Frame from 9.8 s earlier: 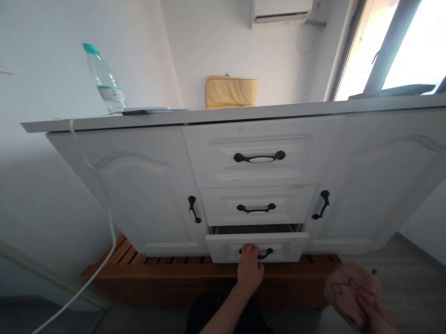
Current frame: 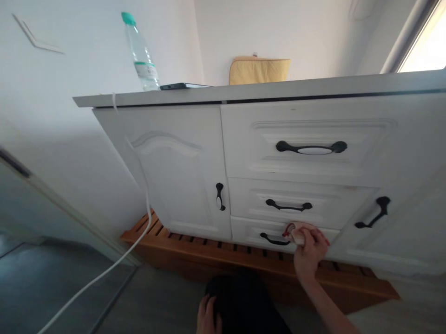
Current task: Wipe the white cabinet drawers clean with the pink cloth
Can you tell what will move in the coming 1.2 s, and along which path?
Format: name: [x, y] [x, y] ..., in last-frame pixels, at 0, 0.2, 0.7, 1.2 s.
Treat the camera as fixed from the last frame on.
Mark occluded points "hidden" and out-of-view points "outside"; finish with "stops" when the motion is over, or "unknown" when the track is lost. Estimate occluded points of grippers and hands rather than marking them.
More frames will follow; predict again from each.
pink cloth: [274, 241] [259, 229] [233, 237] [309, 244]

